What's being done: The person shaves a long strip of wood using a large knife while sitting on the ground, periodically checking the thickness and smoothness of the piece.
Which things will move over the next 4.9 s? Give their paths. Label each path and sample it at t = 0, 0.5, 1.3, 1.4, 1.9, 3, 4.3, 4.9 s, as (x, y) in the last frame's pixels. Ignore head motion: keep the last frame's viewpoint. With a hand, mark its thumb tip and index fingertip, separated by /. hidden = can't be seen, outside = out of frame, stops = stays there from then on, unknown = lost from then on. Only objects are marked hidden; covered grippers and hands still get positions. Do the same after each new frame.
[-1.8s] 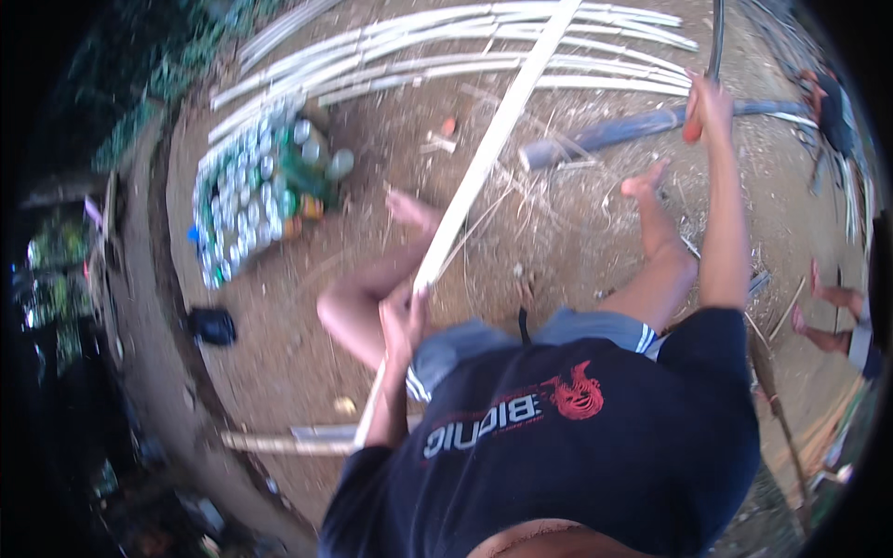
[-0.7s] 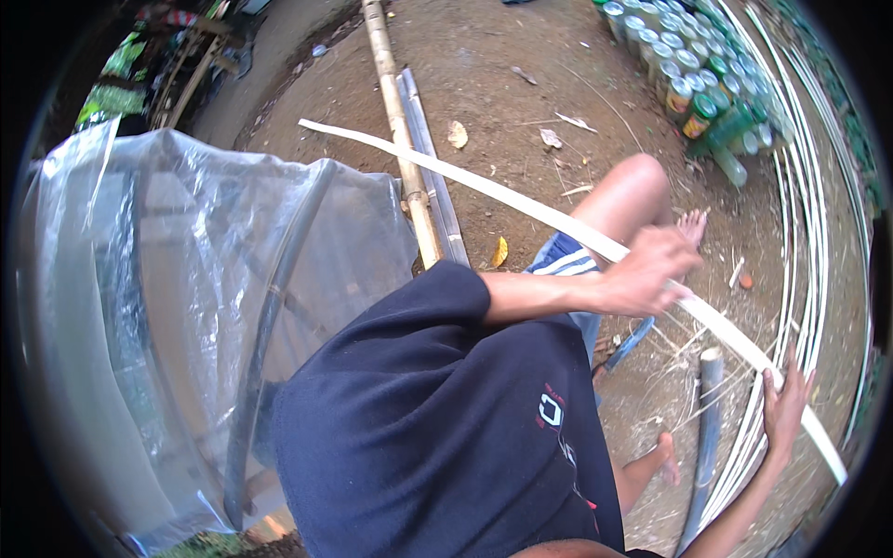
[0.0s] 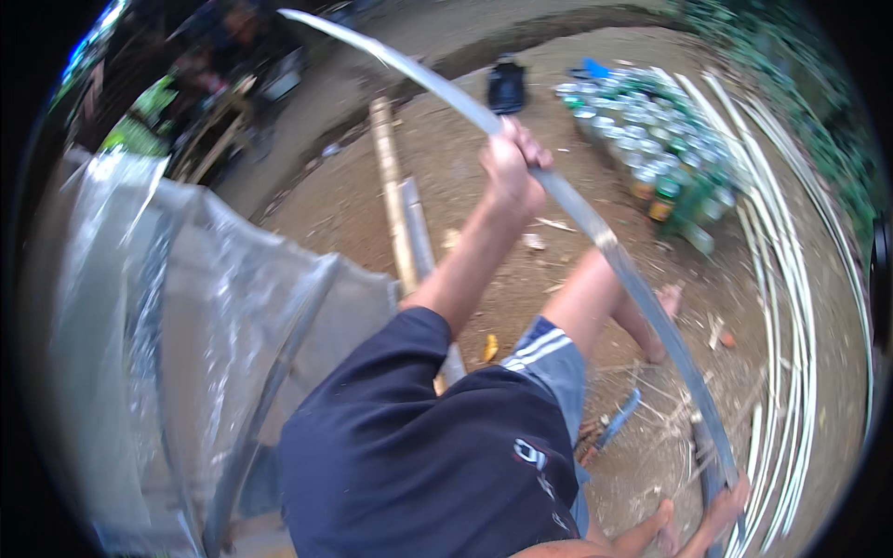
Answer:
long pale bamboo strip: (603, 237) (830, 435) hidden hidden (760, 431) (681, 399) (698, 425) (703, 425)
machete with reddish handle: (617, 421) (617, 421) (617, 421) (617, 421) (617, 421) (615, 427) (673, 450) (698, 470)
right hand: (725, 488)/(736, 474) (768, 463)/(762, 456) (812, 456)/(800, 444) (817, 446)/(804, 438) (707, 457)/(699, 448) (591, 439)/(594, 445) (628, 468)/(632, 468) (650, 477)/(647, 480)

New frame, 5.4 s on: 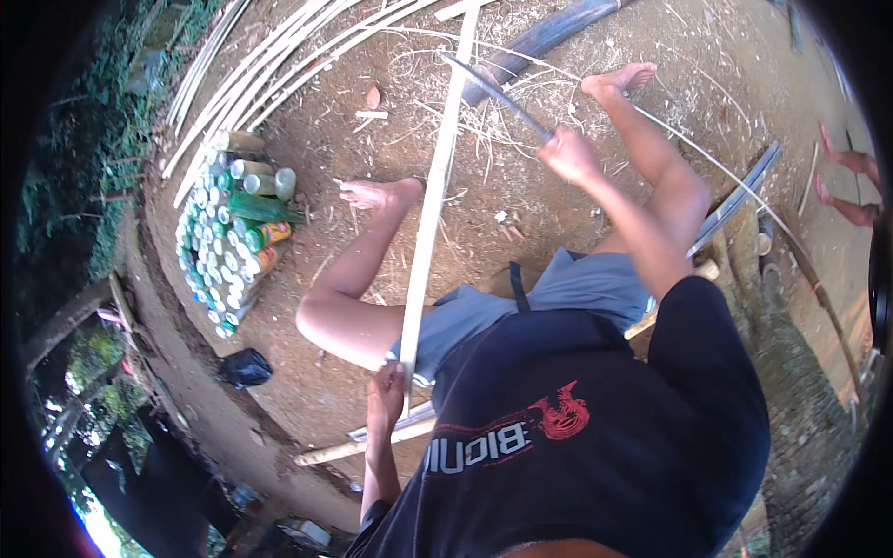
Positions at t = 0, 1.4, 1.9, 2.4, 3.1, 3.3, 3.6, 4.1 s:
long pale bamboo strip: (444, 153) (450, 147) (453, 157) (430, 178) (420, 197) (426, 196) (429, 182) (428, 162)
machete with reddish handle: (511, 106) (508, 155) (586, 3) (471, 233) (455, 167) (468, 167) (471, 120) (495, 17)
left hand: (399, 365)/(402, 369) (401, 325)/(409, 351) (386, 363)/(392, 384) (406, 297)/(410, 315) (411, 281)/(410, 293) (415, 287)/(415, 299) (416, 295)/(416, 307) (409, 304)/(409, 313)
right hand: (543, 149)/(553, 150) (560, 155)/(560, 146) (592, 33)/(595, 42) (542, 230)/(544, 222) (539, 174)/(540, 172) (545, 164)/(546, 161) (551, 127)/(551, 124) (561, 60)/(566, 62)

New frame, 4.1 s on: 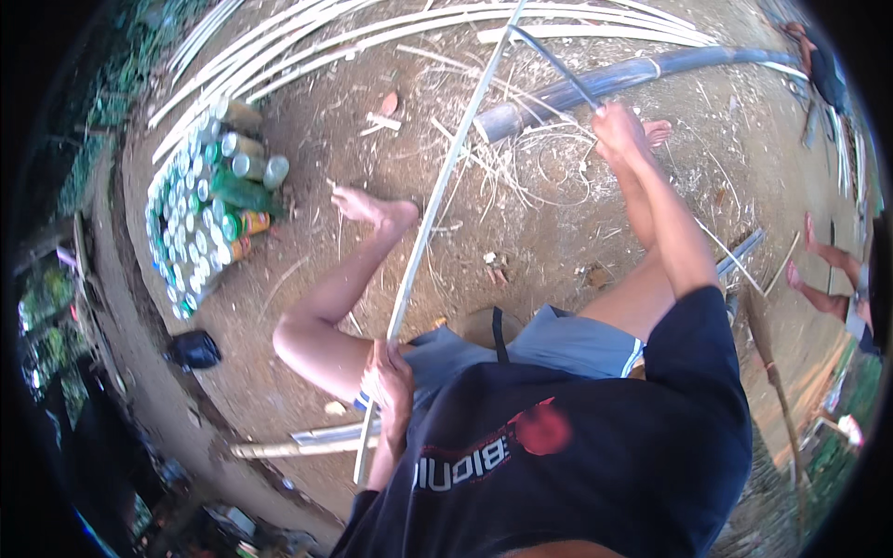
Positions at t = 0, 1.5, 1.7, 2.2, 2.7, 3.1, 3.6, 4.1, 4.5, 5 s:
long pale bamboo strip: (438, 193) (443, 161) (446, 152) (428, 182) (498, 105) (439, 216) (422, 255) (438, 242) (441, 236) (435, 244)
machete with reddish handle: (565, 73) (519, 90) (508, 75) (536, 103) (544, 176) (549, 224) (455, 276) (509, 199) (493, 218) (513, 203)
left hand: (391, 336)/(389, 344) (381, 352)/(378, 351) (380, 355)/(380, 360) (357, 356)/(356, 373) (400, 301)/(392, 300) (397, 315)/(378, 304) (389, 338)/(398, 333) (394, 339)/(405, 350) (391, 347)/(400, 361) (393, 355)/(396, 364)
right hand: (597, 123)/(600, 125) (575, 105)/(573, 108) (559, 98)/(559, 102) (580, 120)/(583, 129) (523, 236)/(534, 250) (528, 271)/(534, 284) (507, 307)/(515, 300) (540, 245)/(544, 247) (546, 245)/(547, 246) (555, 244)/(557, 243)

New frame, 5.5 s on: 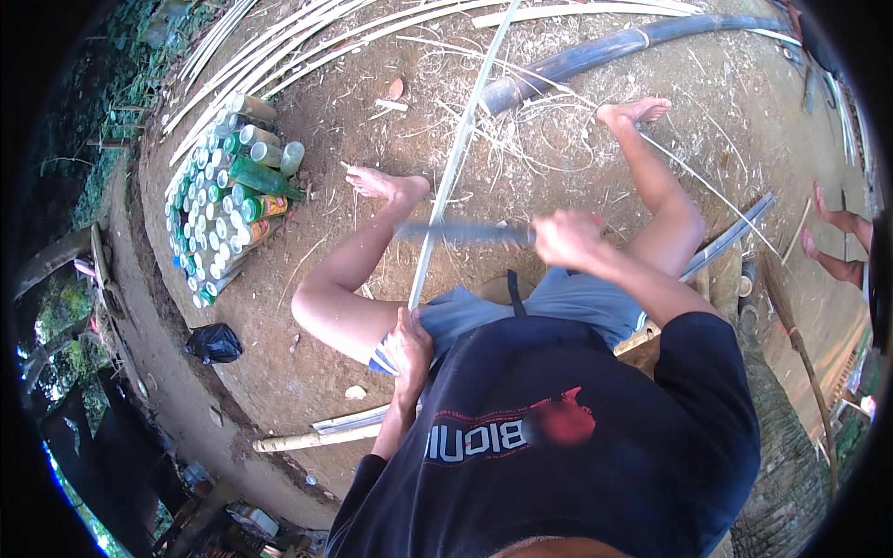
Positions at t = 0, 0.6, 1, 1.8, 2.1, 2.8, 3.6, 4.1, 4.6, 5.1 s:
long pale bamboo strip: (440, 209) (443, 212) (447, 235) (498, 110) (488, 136) (458, 213) (495, 182) (497, 186) (458, 206) (442, 217)
machete with reddish handle: (484, 233) (509, 172) (584, 94) (518, 173) (519, 176) (551, 109) (516, 158) (508, 212) (528, 158) (515, 135)
left hand: (416, 312)/(412, 321) (415, 314)/(411, 323) (387, 363)/(398, 381) (464, 217)/(463, 225) (450, 262)/(440, 258) (427, 337)/(420, 340) (424, 337)/(410, 344) (464, 244)/(474, 268) (422, 302)/(416, 300) (392, 321)/(403, 348)
right hand: (550, 225)/(554, 225) (570, 180)/(571, 179) (575, 137)/(580, 146) (563, 202)/(566, 204) (574, 192)/(577, 194) (591, 150)/(590, 148) (535, 207)/(541, 212) (547, 244)/(554, 244) (577, 179)/(583, 181) (575, 155)/(577, 155)

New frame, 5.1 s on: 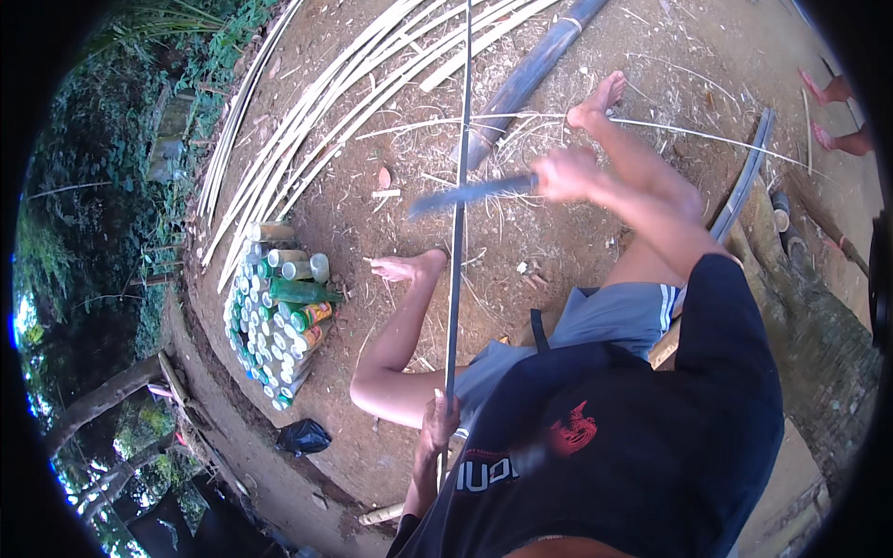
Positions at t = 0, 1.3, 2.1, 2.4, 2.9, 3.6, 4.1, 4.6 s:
long pale bamboo strip: (455, 286) (480, 261) (466, 284) (464, 279) (468, 300) (461, 277) (467, 266) (462, 324)
machete with reddish handle: (488, 188) (507, 226) (520, 161) (524, 138) (510, 159) (494, 136) (510, 180) (497, 253)
left hand: (436, 389)/(455, 408) (466, 284)/(472, 291) (455, 366)/(466, 385) (453, 391)/(461, 408) (466, 381)/(466, 391) (454, 426)/(457, 436) (458, 430)/(462, 443) (447, 448)/(455, 466)
right hand: (550, 182)/(553, 180) (554, 244)/(560, 241) (568, 185)/(572, 183) (562, 161)/(566, 163) (557, 193)/(561, 193) (539, 151)/(546, 154) (553, 188)/(559, 192) (547, 249)/(553, 246)

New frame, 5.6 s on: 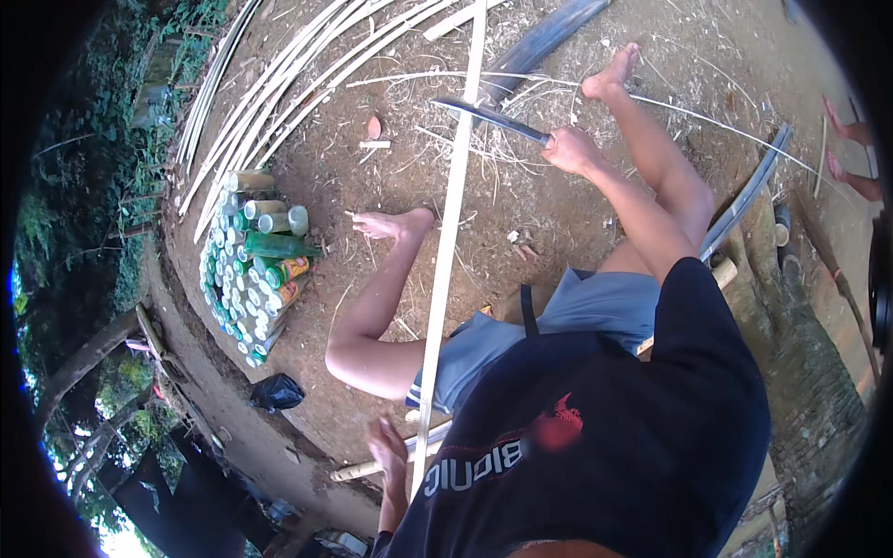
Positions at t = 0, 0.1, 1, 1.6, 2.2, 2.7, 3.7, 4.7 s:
long pale bamboo strip: (442, 279) (442, 279) (433, 266) (419, 271) (431, 260) (419, 253) (433, 226) (420, 231)
machete with reddish handle: (505, 123) (507, 122) (498, 175) (491, 160) (488, 121) (492, 74) (481, 105) outside
left hand: (387, 410)/(392, 411) (380, 353)/(372, 347) (421, 308)/(432, 332) (393, 383)/(406, 406) (383, 419)/(393, 442) (368, 428)/(376, 451) (423, 230)/(432, 240) (391, 370)/(403, 388)
right hand: (549, 149)/(558, 151) (548, 156)/(557, 159) (559, 184)/(564, 186) (550, 164)/(549, 163) (541, 115)/(549, 122) (536, 100)/(539, 100) (525, 134)/(528, 134) (550, 32)/(548, 33)

